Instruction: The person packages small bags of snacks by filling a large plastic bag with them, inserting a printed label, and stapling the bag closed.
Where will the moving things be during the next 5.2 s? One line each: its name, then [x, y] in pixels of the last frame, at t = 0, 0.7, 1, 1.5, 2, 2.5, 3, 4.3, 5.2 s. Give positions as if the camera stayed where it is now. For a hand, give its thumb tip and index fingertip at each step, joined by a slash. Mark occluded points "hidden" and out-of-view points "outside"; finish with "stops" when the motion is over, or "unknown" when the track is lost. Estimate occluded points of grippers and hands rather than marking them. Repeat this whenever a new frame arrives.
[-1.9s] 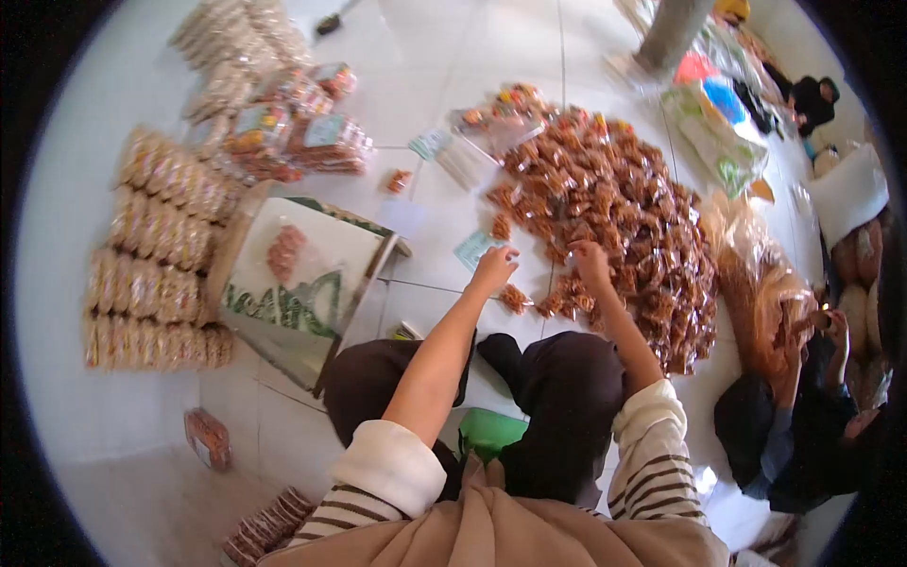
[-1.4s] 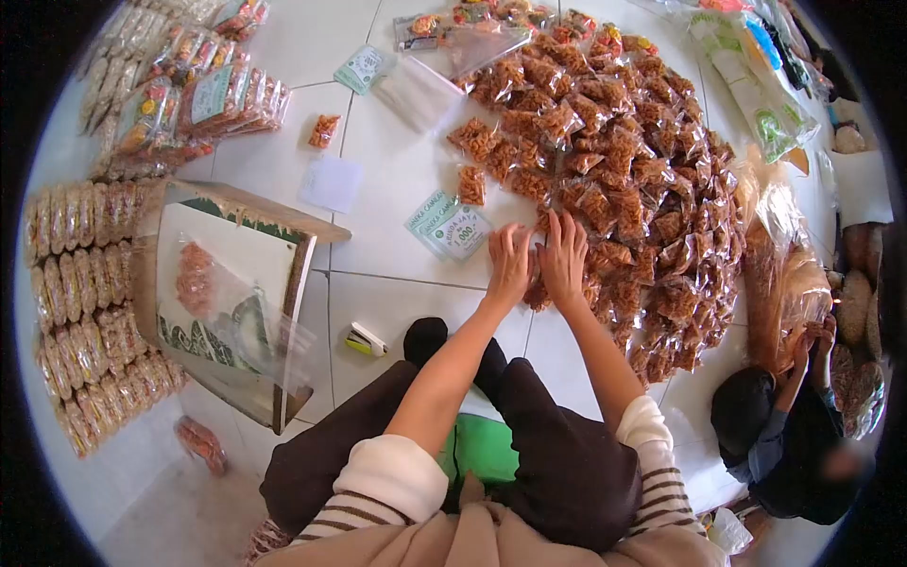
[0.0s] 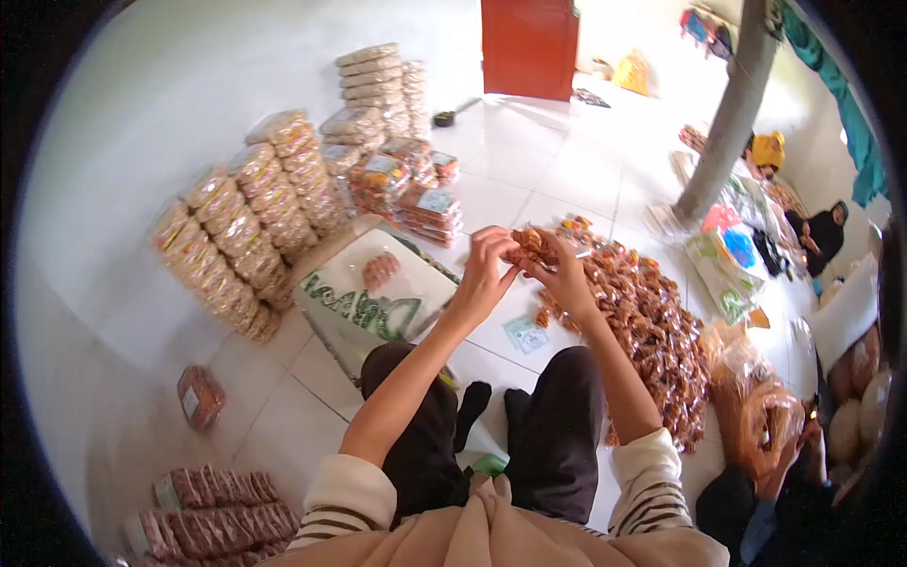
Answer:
bunch of small brown snack packets: [533, 248] [415, 269] [410, 291] [435, 295] [468, 361] [432, 338] [390, 295] [371, 280] [380, 285]
left hand: [515, 268]/[513, 237] [412, 276]/[406, 259] [417, 308]/[401, 280] [426, 317]/[402, 286] [428, 337]/[416, 324] [421, 325]/[413, 323] [369, 279]/[361, 280] [374, 274]/[370, 271] [582, 369]/[578, 353]
right hand: [522, 265]/[534, 231] [416, 290]/[425, 261] [405, 303]/[404, 257] [433, 306]/[434, 286] [465, 353]/[478, 359] [424, 331]/[428, 329] [391, 301]/[396, 283] [435, 349]/[428, 339] [590, 383]/[599, 370]

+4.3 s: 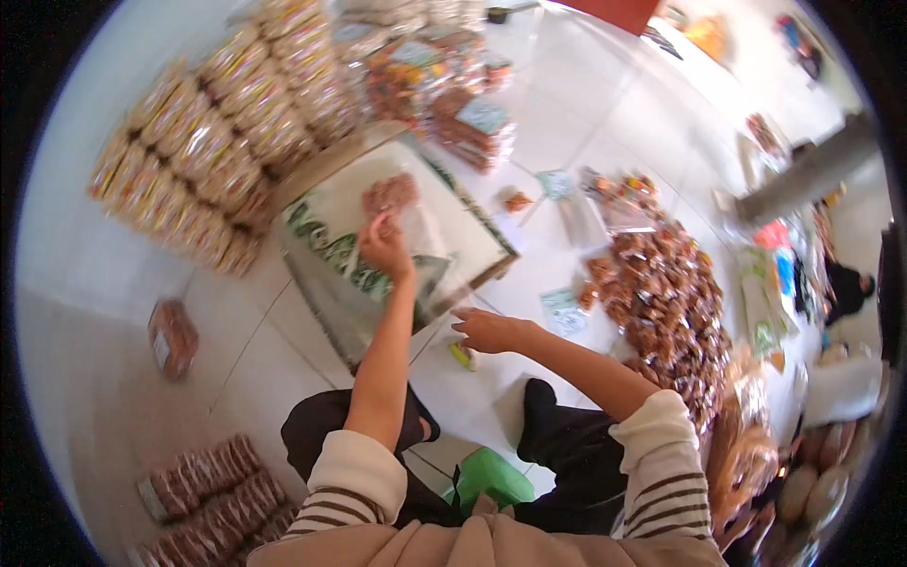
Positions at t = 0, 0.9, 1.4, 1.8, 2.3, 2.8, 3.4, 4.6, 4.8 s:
bunch of small brown snack packets: [385, 225] [397, 234] [397, 234] [397, 234] [397, 234] [397, 234] [397, 234] [404, 239] [409, 240]
bunch of small brown snack packets: hidden [626, 374] [631, 362] [672, 318] [583, 254] [459, 326] [476, 349] [446, 265] [446, 251]
left hand: [392, 221]/[385, 215] [618, 375]/[619, 354] [629, 344]/[615, 347] [662, 306]/[656, 297] [561, 277]/[562, 258] [436, 346]/[441, 313] [451, 323]/[451, 292] [406, 229]/[410, 215] [413, 220]/[420, 209]
right hand: [464, 342]/[457, 322] [622, 393]/[635, 381] [640, 373]/[637, 367] [700, 346]/[700, 336] [604, 281]/[599, 259] [444, 364]/[444, 334] [476, 357]/[479, 345] [440, 274]/[452, 259] [435, 257]/[456, 243]

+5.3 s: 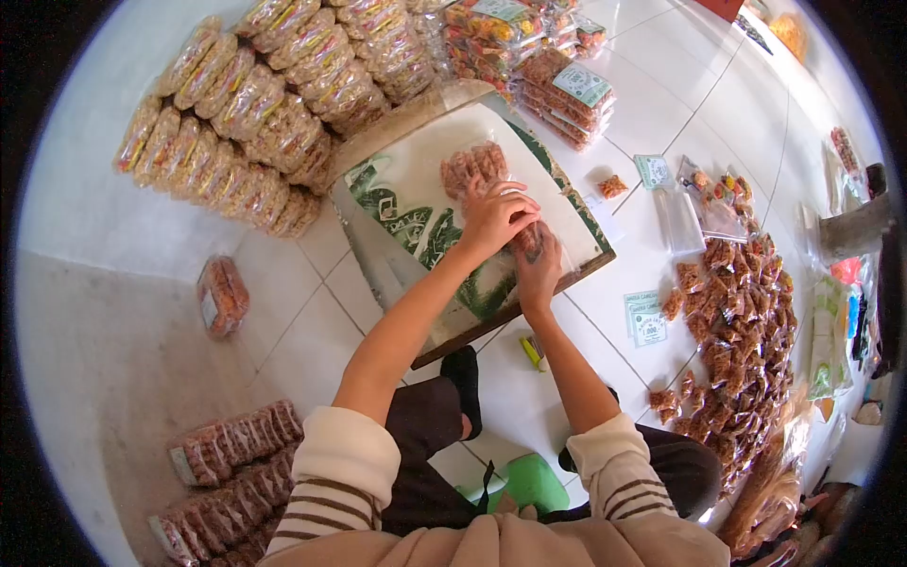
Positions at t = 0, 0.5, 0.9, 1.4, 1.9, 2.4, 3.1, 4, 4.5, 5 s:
bunch of small brown snack packets: [527, 238] [517, 227] [508, 217] [500, 203] [498, 190] stops
bunch of small brown snack packets: hidden hidden hidden hidden hidden [691, 386] [745, 380] [589, 304] [559, 324] [531, 261]
left hand: [538, 216]/[532, 216] [522, 214]/[523, 198] [512, 220]/[517, 198] [513, 221]/[517, 204] [712, 308]/[726, 302] [688, 384]/[696, 370] [744, 376]/[749, 369] [515, 264]/[506, 252] [538, 290]/[546, 259] [534, 311]/[540, 280]
right hand: [519, 244]/[539, 222] [509, 237]/[522, 211] [509, 224]/[521, 213] [504, 231]/[500, 210] [724, 347]/[722, 334] [685, 402]/[701, 387] [740, 393]/[762, 384] [583, 319]/[599, 303] [565, 323]/[557, 322] [536, 280]/[538, 263]

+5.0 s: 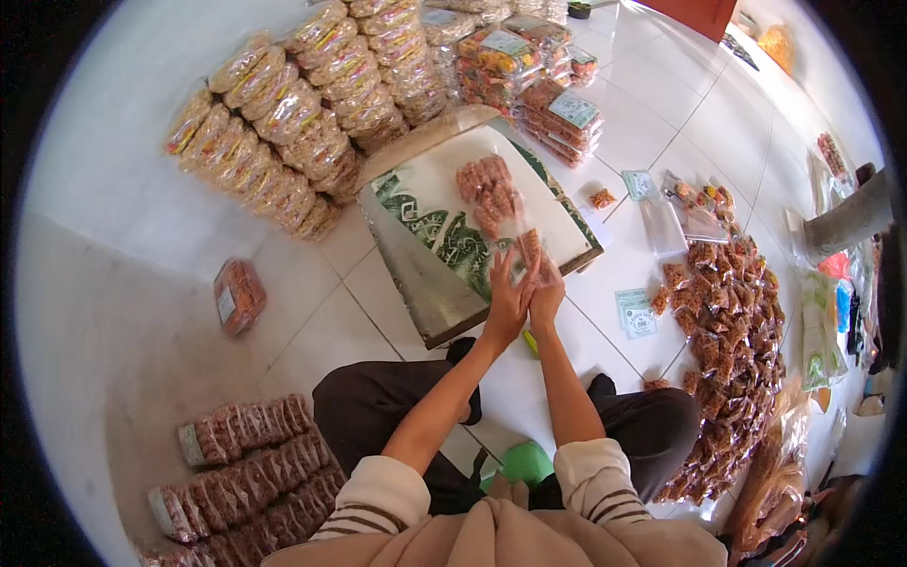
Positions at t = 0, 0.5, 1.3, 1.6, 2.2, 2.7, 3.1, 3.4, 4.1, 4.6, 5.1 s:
large clear plastic bag of snack packets: [500, 213] [503, 218] [508, 219] [510, 219] [509, 230] [506, 232] [510, 230] [510, 230] [509, 230] [502, 224] [508, 217]
bunch of small brown snack packets: [531, 251] [523, 245] [507, 220] [513, 215] [512, 228] [511, 227] [514, 229] [516, 227] [513, 232] [502, 213] [502, 213]
left hand: [534, 286]/[539, 260] [479, 219]/[464, 206] [498, 189]/[503, 173] [503, 168]/[507, 158] [509, 192]/[511, 181] [519, 215]/[517, 188] [514, 202]/[512, 185] [511, 198]/[513, 185] [494, 185]/[501, 175] [474, 235]/[458, 229] [494, 240]/[482, 239]
right hand: [535, 266]/[537, 253] [526, 263]/[529, 241] [516, 243]/[519, 220] [518, 238]/[525, 227] [512, 236]/[521, 220] [522, 238]/[531, 218] [527, 240]/[531, 226] [519, 226]/[524, 220] [513, 237]/[521, 227] [508, 271]/[512, 245] [495, 246]/[504, 228]

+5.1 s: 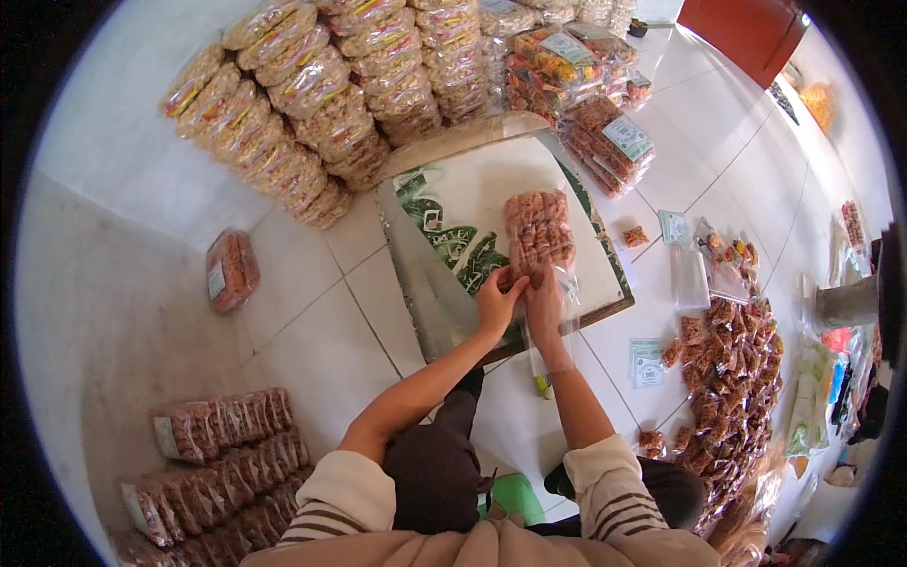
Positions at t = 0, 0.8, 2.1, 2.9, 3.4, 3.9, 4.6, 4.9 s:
bunch of small brown snack packets: hidden hidden [669, 468] [654, 440] [762, 439] [690, 457] [563, 356] [642, 329]
left hand: [527, 277]/[511, 270] [523, 285]/[516, 285] [686, 357]/[712, 332] [658, 441]/[659, 425] [758, 417]/[757, 409] [713, 386]/[720, 396] [552, 376]/[550, 296] [561, 328]/[537, 282]
right hand: [525, 281]/[538, 261] [536, 271]/[541, 263] [736, 451]/[738, 442] [663, 445]/[662, 443] [765, 451]/[767, 442] [710, 451]/[718, 439] [559, 388]/[579, 330] [640, 329]/[655, 327]

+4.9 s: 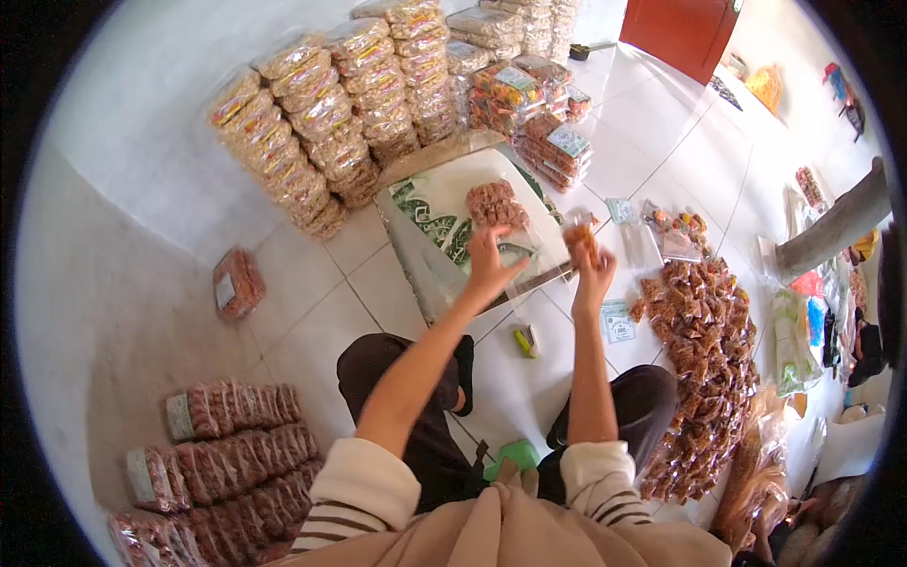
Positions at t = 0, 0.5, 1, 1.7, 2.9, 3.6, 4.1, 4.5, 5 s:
bunch of small brown snack packets: [581, 241] [555, 288] [610, 323] [557, 318] [535, 288] [499, 249] [497, 243] [502, 244] [495, 240]
left hand: [526, 256]/[503, 226] [552, 267]/[545, 256] [531, 312]/[511, 291] [535, 295]/[530, 290] [531, 294]/[523, 296] [491, 234]/[476, 230] [497, 245]/[479, 228] stops
right hand: [582, 245]/[595, 247] [544, 304]/[570, 278] [600, 324]/[618, 324] [553, 324]/[573, 318] [528, 300]/[542, 286] [496, 263]/[507, 237] [496, 251]/[500, 234] [503, 257]/[504, 233] [494, 250]/[499, 225]

